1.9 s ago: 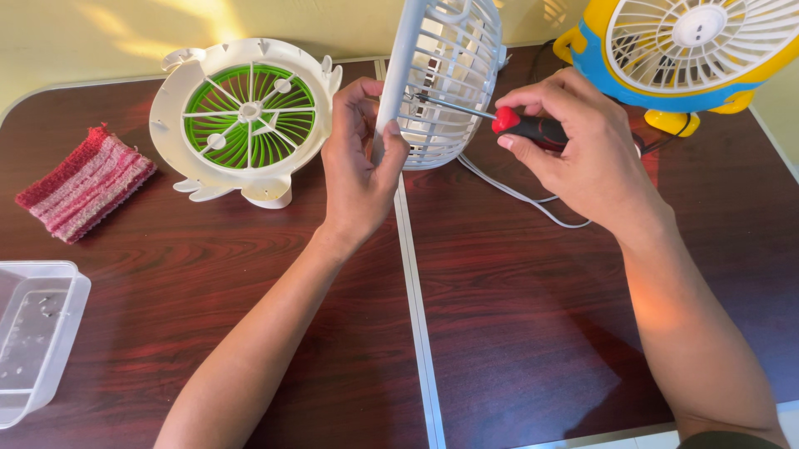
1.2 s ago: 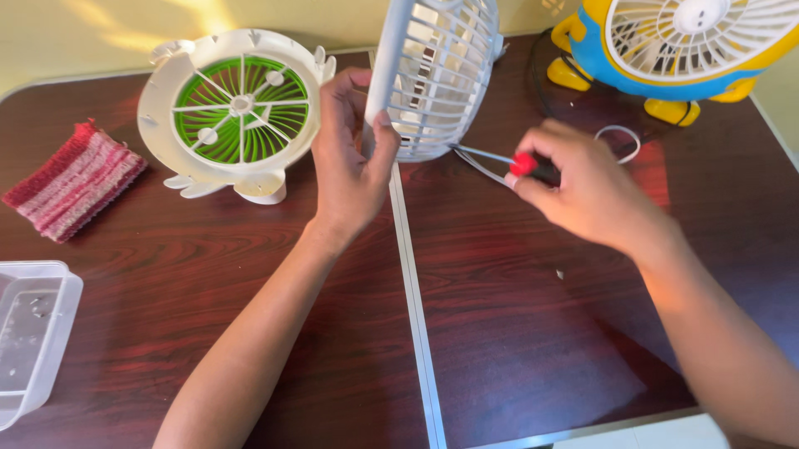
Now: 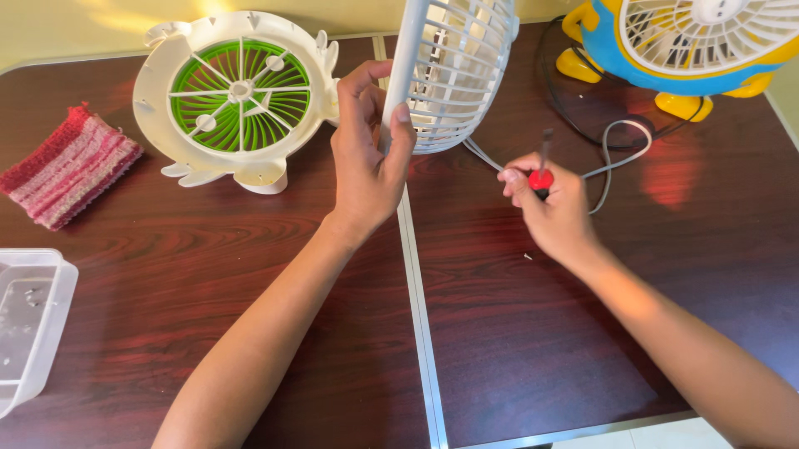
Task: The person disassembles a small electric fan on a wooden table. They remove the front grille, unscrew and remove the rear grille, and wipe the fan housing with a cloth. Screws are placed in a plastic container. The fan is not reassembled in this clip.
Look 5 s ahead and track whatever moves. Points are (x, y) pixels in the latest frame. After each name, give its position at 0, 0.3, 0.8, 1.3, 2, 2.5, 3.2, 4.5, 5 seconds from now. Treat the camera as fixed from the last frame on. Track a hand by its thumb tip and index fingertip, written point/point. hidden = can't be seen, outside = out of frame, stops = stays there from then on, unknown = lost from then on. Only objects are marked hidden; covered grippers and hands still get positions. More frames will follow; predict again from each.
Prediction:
red and black screwdriver: (541, 180) (554, 248) (532, 248) (381, 228) outside outside (53, 213) (440, 180) (479, 143)
white fan body with rear grille and blades: (452, 65) (454, 63) (451, 60) (466, 64) (466, 64) (466, 64) (466, 64) (478, 81) (497, 86)
left hand: (404, 107)/(382, 72) (403, 109)/(388, 77) (387, 141)/(360, 98) (221, 176)/(204, 155) (145, 186)/(135, 182) (130, 177)/(124, 176) (163, 183)/(141, 166) (155, 168)/(143, 149) (149, 168)/(139, 147)
right hand: (503, 181)/(505, 185) (528, 273)/(533, 252) (511, 259)/(514, 249) (351, 246)/(346, 230) outside outside (21, 236)/(21, 220) (409, 182)/(407, 159) (441, 146)/(482, 90)

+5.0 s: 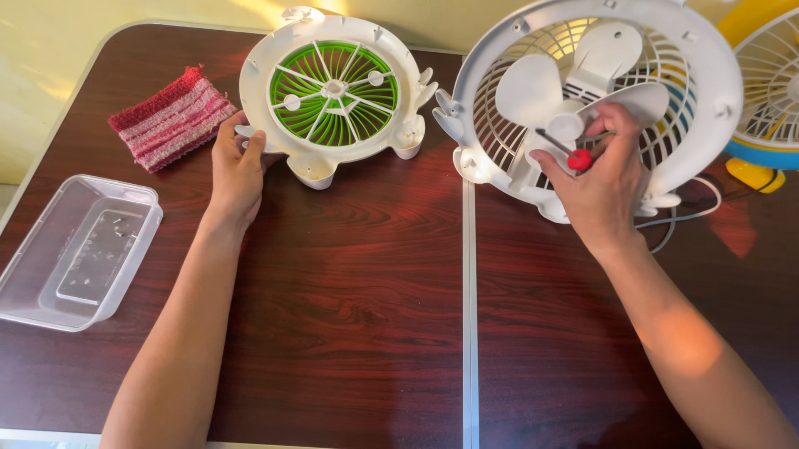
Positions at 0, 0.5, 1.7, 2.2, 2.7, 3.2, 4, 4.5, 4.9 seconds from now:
red and black screwdriver: (579, 160) (584, 118) (576, 116) (494, 145) (506, 141) (513, 133) (687, 170) (606, 195) (611, 202)
white fan body with rear grille and blades: (589, 110) (593, 53) (580, 43) stops
white duck-shaped front fan housing: (332, 92) (332, 95) (323, 80) (330, 82) (372, 108) (354, 101) (442, 211) (474, 232) (478, 234)
round green fan grille: (333, 92) (333, 95) (324, 77) (331, 81) (372, 103) (353, 98) (434, 186) (476, 219) (480, 221)
small round white cap: hidden hidden hidden hidden hidden hidden (433, 175) (480, 213) (483, 216)
left hand: (259, 131)/(254, 111) (255, 132)/(249, 112) (244, 128)/(228, 100) (231, 130)/(212, 95) (256, 137)/(251, 106) (260, 127)/(258, 109) (382, 263)/(403, 235) (443, 334)/(462, 287) (460, 300)/(457, 244)
right hand: (536, 157)/(598, 109) (547, 120)/(598, 66) (563, 95)/(565, 85) (468, 138)/(485, 99) (470, 133)/(477, 104) (479, 125)/(495, 89) (675, 173)/(672, 170) (581, 193)/(589, 167) (487, 232)/(499, 190)

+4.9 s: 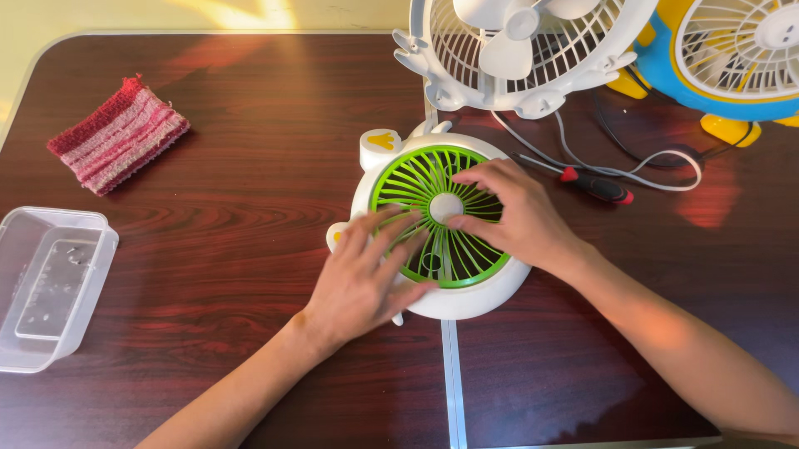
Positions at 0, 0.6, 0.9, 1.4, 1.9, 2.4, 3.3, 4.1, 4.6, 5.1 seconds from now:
left hand: (431, 294)/(422, 238) (420, 271)/(402, 218) (421, 273)/(403, 217) (419, 270)/(407, 223) (418, 270)/(408, 224) (417, 269)/(408, 222) (416, 267)/(408, 219) (420, 240)/(398, 193) stops
right hand: (453, 223)/(460, 180) (439, 227)/(448, 197) (428, 236)/(450, 196) (437, 229)/(438, 196) (434, 230)/(447, 192) (442, 228)/(439, 163) (431, 228)/(451, 190) (428, 228)/(439, 189) (435, 227)/(427, 193) (434, 225)/(433, 192)

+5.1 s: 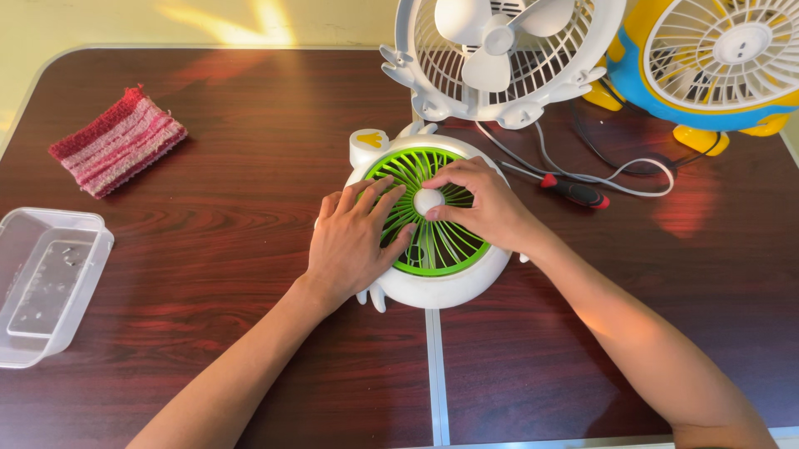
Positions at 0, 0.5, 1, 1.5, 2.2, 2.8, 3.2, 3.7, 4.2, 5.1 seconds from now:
right hand: (428, 219)/(426, 188) (435, 217)/(425, 182) (431, 220)/(425, 181) (432, 219)/(427, 170) (439, 209)/(433, 177) (433, 214)/(417, 183) (427, 218)/(435, 190) (430, 214)/(440, 192) (434, 221)/(442, 186) (452, 201)/(437, 143)

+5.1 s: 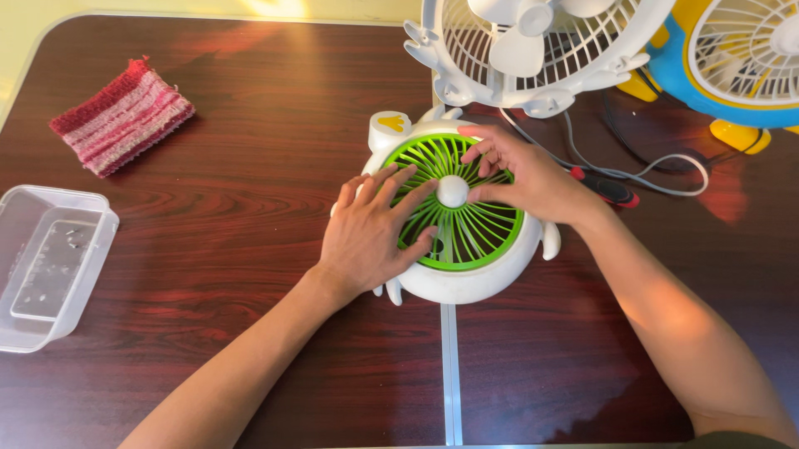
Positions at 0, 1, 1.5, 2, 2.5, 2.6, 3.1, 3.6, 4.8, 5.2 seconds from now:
white duck-shaped front fan housing: (451, 211) (451, 211) (451, 211) (451, 211) (451, 211) (451, 211) (451, 211) (451, 211) (455, 224) (458, 234)
round green fan grille: (452, 200) (452, 200) (452, 200) (452, 200) (452, 200) (452, 200) (452, 200) (452, 200) (453, 209) (456, 219)
small round white cap: (452, 191) (423, 182) (401, 198) (379, 172) (264, 134) (257, 139) (251, 156) stops
left hand: (431, 234)/(430, 180) (430, 220)/(405, 158) (414, 210)/(410, 181) (396, 185)/(383, 151) (282, 141)/(269, 114) (274, 146)/(260, 121) (277, 163)/(248, 123) (394, 235)/(377, 162) (417, 278)/(412, 193) (418, 287)/(405, 180)
right hand: (473, 196)/(461, 134) (437, 190)/(439, 169) (444, 204)/(436, 169) (442, 202)/(431, 175) (444, 201)/(428, 177) (444, 199)/(429, 176) (446, 199)/(429, 177) (452, 223)/(454, 180) (491, 193)/(504, 174) (485, 199)/(492, 161)

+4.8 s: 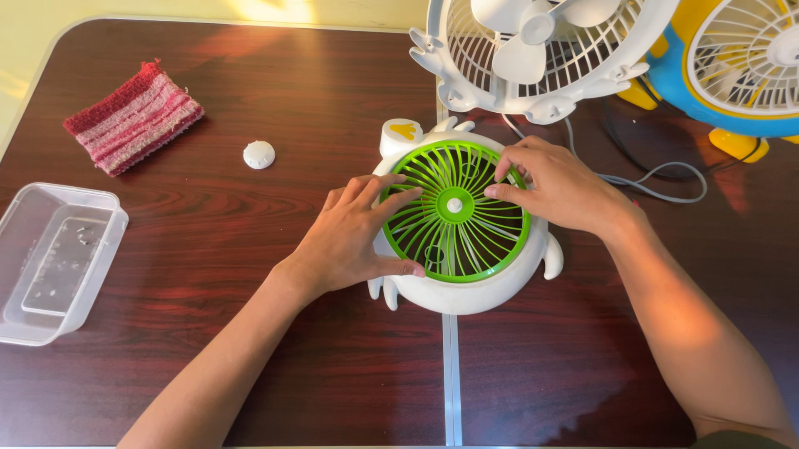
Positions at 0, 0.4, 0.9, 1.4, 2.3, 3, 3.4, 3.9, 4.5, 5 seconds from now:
white duck-shaped front fan housing: (457, 223) (459, 234) (460, 239) (461, 249) (460, 259) (457, 257) (456, 257) (458, 257) (448, 249) (448, 249)
round green fan grille: (454, 208) (458, 219) (459, 224) (460, 236) (456, 245) (454, 242) (454, 243) (454, 239) (428, 129) (291, 67)
left hand: (418, 277)/(415, 193) (419, 286)/(408, 180) (434, 234)/(403, 155) (429, 200)/(404, 182) (441, 199)/(409, 178) (470, 252)/(419, 168) (465, 256)/(414, 173) (459, 235)/(412, 174) (361, 82)/(363, 94) (226, 66)/(227, 67)
right hand: (492, 194)/(506, 176) (487, 200)/(494, 162) (481, 207)/(481, 171) (473, 213)/(470, 173) (477, 193)/(483, 177) (482, 183)/(489, 179) (481, 182)/(479, 173) (479, 181)/(480, 162) (501, 141)/(489, 111) (474, 152)/(466, 120)

